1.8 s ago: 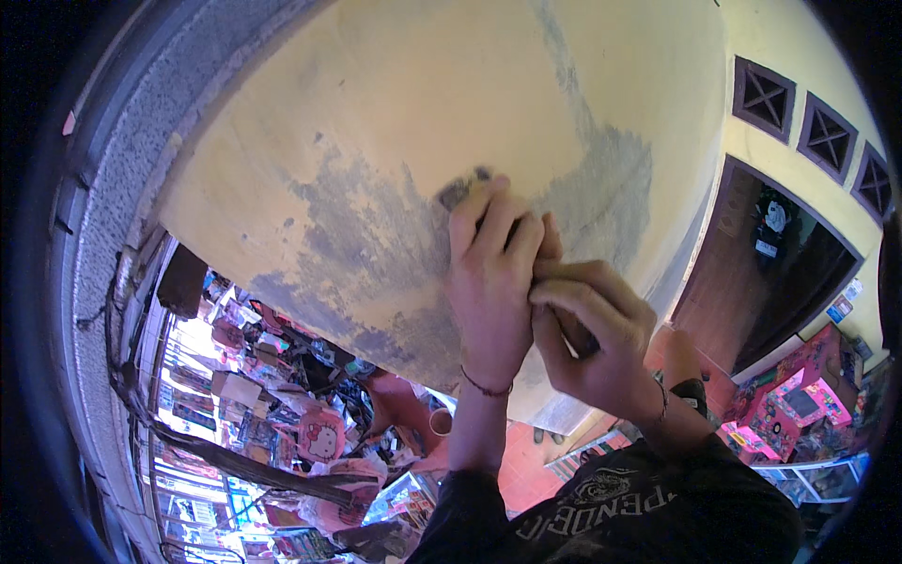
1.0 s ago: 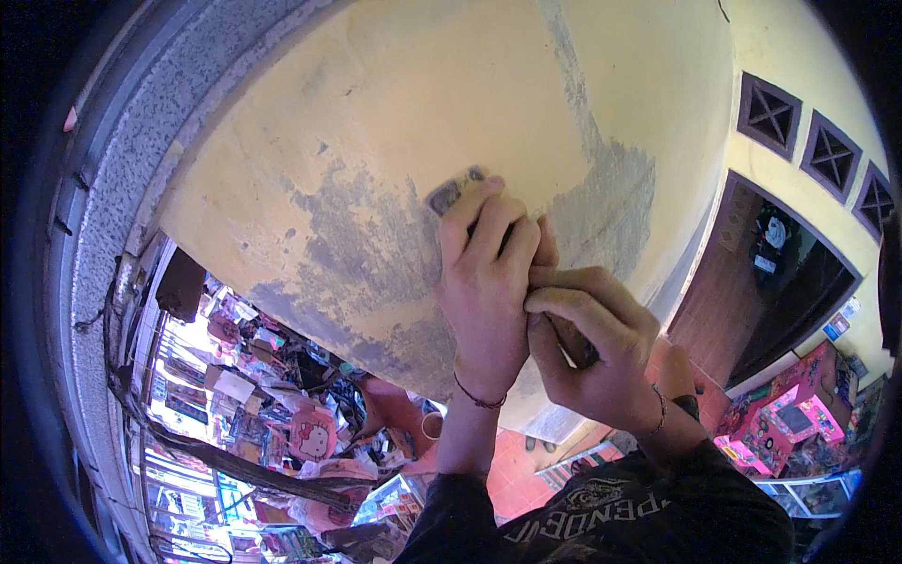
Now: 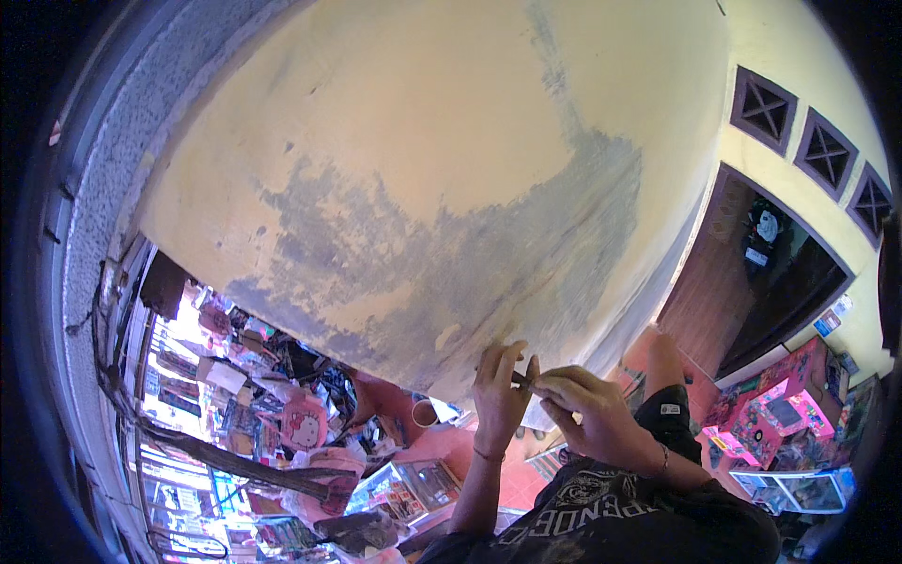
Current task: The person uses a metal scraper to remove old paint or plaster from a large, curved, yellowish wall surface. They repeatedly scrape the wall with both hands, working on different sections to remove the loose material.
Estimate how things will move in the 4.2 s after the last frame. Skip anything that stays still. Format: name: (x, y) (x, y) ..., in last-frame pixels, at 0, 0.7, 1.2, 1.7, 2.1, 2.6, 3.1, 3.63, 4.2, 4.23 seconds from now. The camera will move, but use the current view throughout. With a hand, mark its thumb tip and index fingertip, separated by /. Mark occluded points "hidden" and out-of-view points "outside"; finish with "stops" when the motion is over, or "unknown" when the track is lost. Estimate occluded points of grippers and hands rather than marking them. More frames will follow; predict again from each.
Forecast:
metal scraper with wooden handle: (526, 382) (542, 389) (510, 304) (498, 300) (497, 307) (499, 307) (494, 304) (490, 305) (489, 315) (488, 307)
left hand: (532, 361)/(524, 353) (559, 374)/(559, 360) (507, 325)/(502, 281) (508, 321)/(481, 265) (506, 318)/(481, 262) (506, 324)/(481, 261) (505, 315)/(479, 248) (498, 311)/(475, 245) (494, 317)/(481, 268) (494, 315)/(481, 267)
right hand: (548, 407)/(545, 386) (566, 431)/(568, 385) (529, 362)/(529, 302) (528, 353)/(511, 290) (522, 360)/(504, 293) (531, 362)/(508, 298) (524, 353)/(506, 290) (516, 347)/(500, 281) (512, 358)/(500, 299) (510, 355)/(500, 293)

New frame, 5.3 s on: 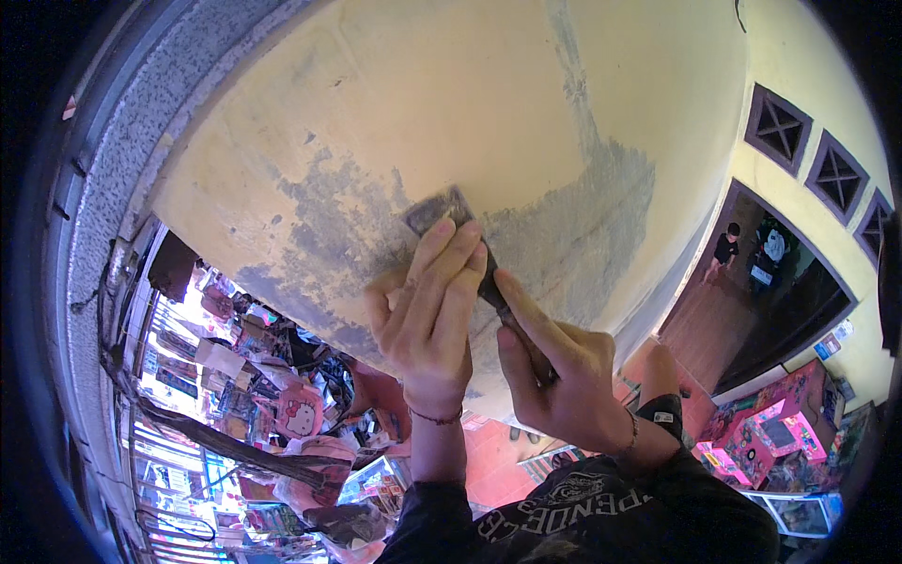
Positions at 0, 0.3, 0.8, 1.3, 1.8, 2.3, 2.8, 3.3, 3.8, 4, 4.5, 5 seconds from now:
metal scraper with wooden handle: (489, 285) (495, 299) (485, 290) (491, 286) (489, 282) (467, 256) (465, 280) (473, 285) (485, 298) (488, 290) (483, 264) (476, 252)
left hand: (474, 273)/(475, 266) (474, 275)/(478, 268) (473, 271)/(475, 267) (479, 264)/(481, 261) (473, 264)/(476, 261) (451, 255)/(460, 243) (443, 261)/(455, 253) (458, 264)/(462, 266) (471, 271)/(473, 280) (473, 270)/(475, 278) (463, 252)/(469, 258) (455, 243)/(463, 246)
right hand: (512, 339)/(508, 273) (518, 347)/(517, 283) (509, 339)/(492, 308) (516, 334)/(499, 305) (511, 333)/(492, 302) (502, 323)/(480, 291) (498, 345)/(475, 308) (502, 336)/(479, 306) (507, 335)/(488, 309) (509, 333)/(490, 307) (506, 318)/(488, 290) (503, 312)/(482, 283)

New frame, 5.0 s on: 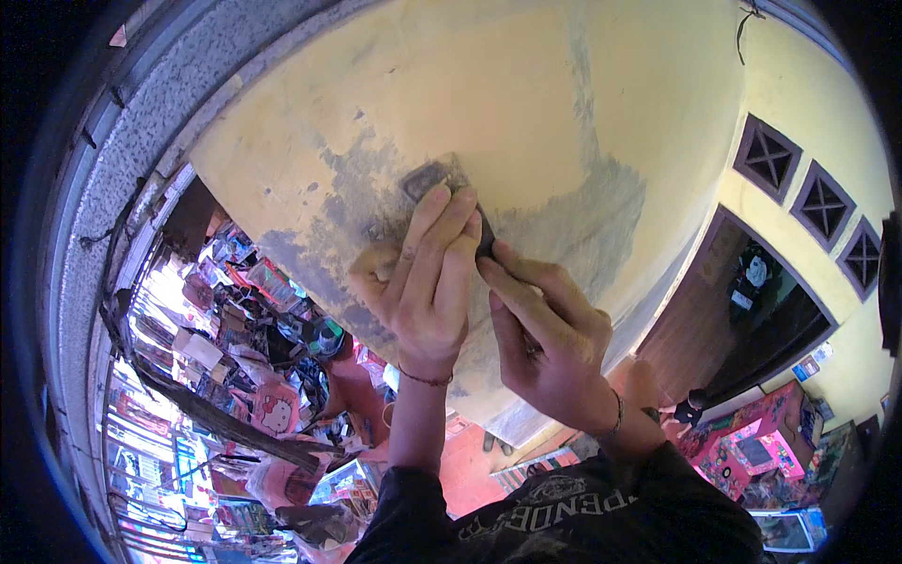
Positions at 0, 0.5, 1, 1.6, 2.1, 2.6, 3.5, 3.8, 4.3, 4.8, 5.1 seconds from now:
metal scraper with wooden handle: (483, 245) (484, 265) (477, 263) (469, 252) (498, 368) (507, 376) (491, 277) (489, 266) (487, 266) (482, 265) (475, 248)
left hand: (463, 236)/(470, 240) (472, 249)/(477, 245) (462, 249)/(469, 244) (453, 240)/(458, 242) (472, 358)/(483, 353) (482, 364)/(479, 353) (483, 270)/(483, 232) (474, 261)/(473, 226) (474, 257)/(470, 224) (469, 254)/(465, 220) (463, 243)/(459, 209)
right hand: (505, 303)/(489, 272) (508, 312)/(492, 282) (503, 311)/(486, 282) (492, 306)/(475, 270) (524, 397)/(512, 363) (533, 406)/(528, 370) (510, 313)/(505, 276) (507, 307)/(505, 266) (508, 303)/(502, 264) (501, 306)/(495, 265) (498, 293)/(493, 254)

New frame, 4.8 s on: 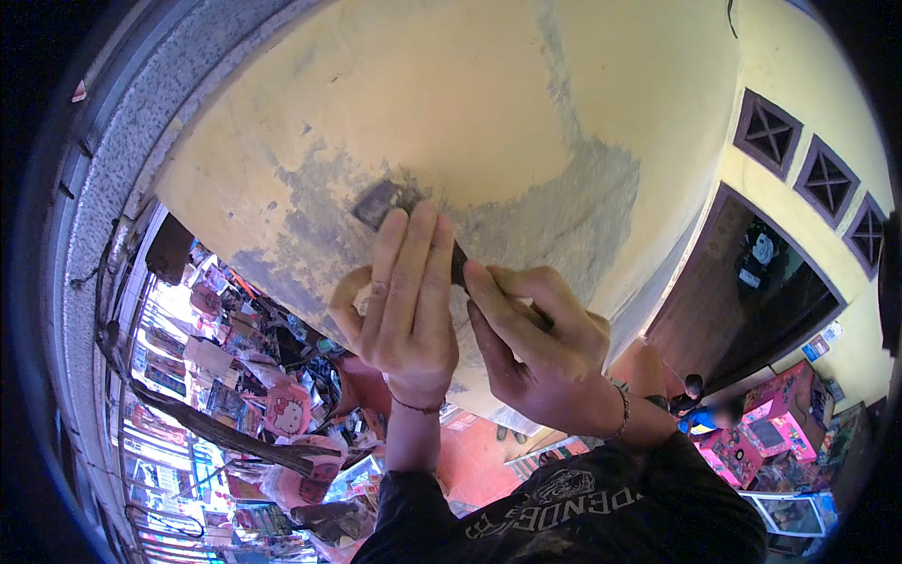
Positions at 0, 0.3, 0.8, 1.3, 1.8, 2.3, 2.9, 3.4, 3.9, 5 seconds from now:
metal scraper with wooden handle: (457, 265) (450, 248) (471, 263) (475, 260) (479, 250) (479, 243) (573, 354) (593, 378) (559, 396) (562, 357)
left hand: (443, 254)/(438, 219) (437, 244)/(431, 208) (456, 258)/(452, 220) (459, 248)/(455, 214) (463, 242)/(460, 210) (460, 231)/(457, 199) (461, 227)/(423, 179) (458, 356)/(407, 350) (450, 374)/(384, 384) (455, 397)/(415, 403)
right hand: (481, 305)/(468, 265) (478, 292)/(466, 253) (494, 303)/(484, 264) (497, 290)/(483, 252) (504, 282)/(491, 241) (496, 273)/(487, 230) (582, 377)/(583, 353) (602, 401)/(606, 381) (574, 418)/(576, 393) (567, 390)/(574, 355)

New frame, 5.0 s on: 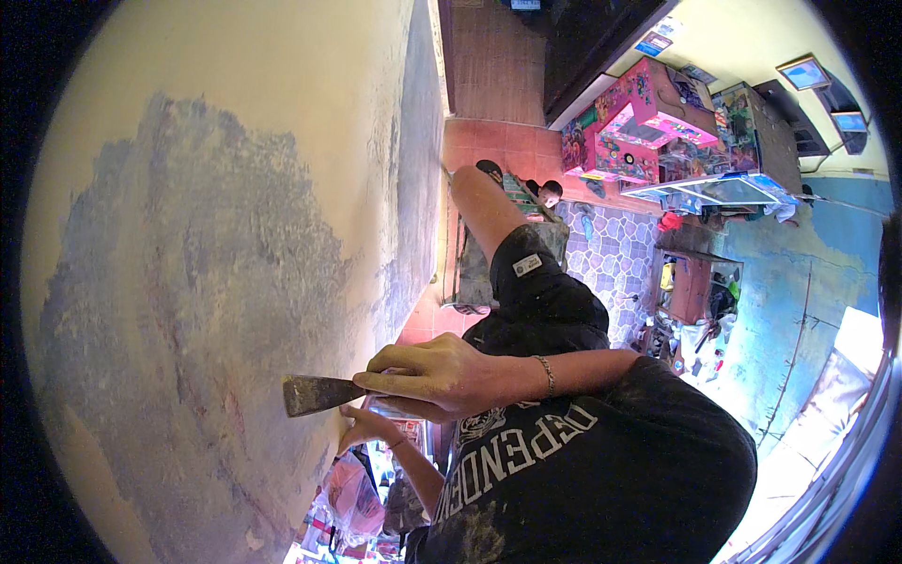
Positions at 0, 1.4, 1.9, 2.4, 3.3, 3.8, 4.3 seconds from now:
metal scraper with wooden handle: (352, 388) (567, 179) (555, 216) hidden hidden (410, 112) (371, 154)
left hand: (339, 396)/(325, 430) (429, 333)/(417, 323) (474, 258)/(472, 266) (472, 254)/(473, 267) (458, 239)/(460, 251) (387, 285)/(378, 284) (388, 331)/(378, 331)
right hand: (391, 404)/(360, 377) (556, 165)/(563, 162) (551, 214)/(558, 210) (542, 212)/(548, 210) (477, 130)/(481, 120) (411, 133)/(407, 116) (373, 178)/(367, 158)

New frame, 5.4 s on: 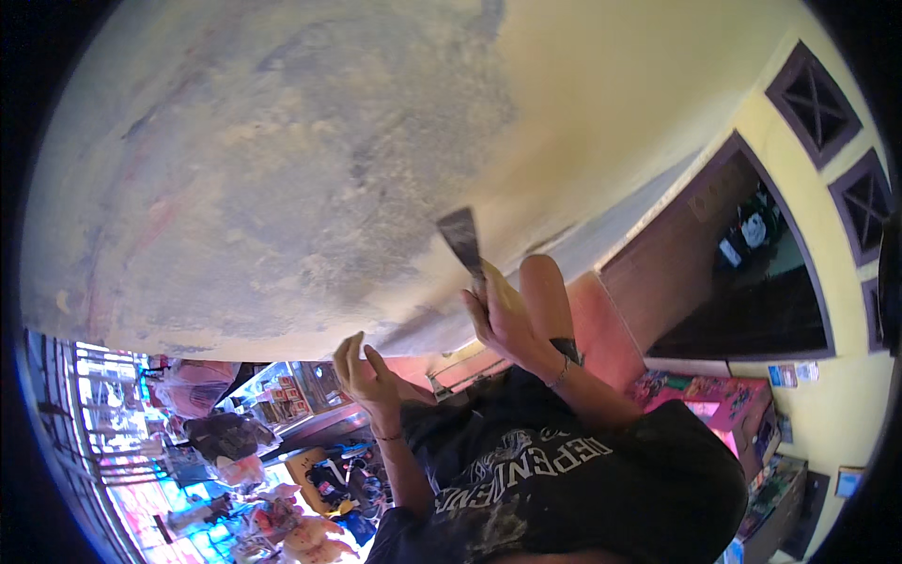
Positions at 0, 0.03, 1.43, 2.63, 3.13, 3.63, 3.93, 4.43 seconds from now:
metal scraper with wooden handle: (474, 264) (467, 264) (510, 106) (504, 3) outside outside (535, 19) (520, 17)
left hand: (365, 346)/(357, 331) (361, 345)/(353, 328) (521, 121)/(537, 74) (563, 18)/(537, 18) (567, 9)/(541, 8) (574, 12)/(547, 8) (575, 24)/(548, 17) (574, 14)/(544, 12)
right hand: (468, 291)/(479, 256) (467, 290)/(480, 255) (516, 147)/(521, 108) (531, 62)/outside (544, 57)/outside (541, 57)/outside (543, 65)/(543, 2) (544, 62)/outside

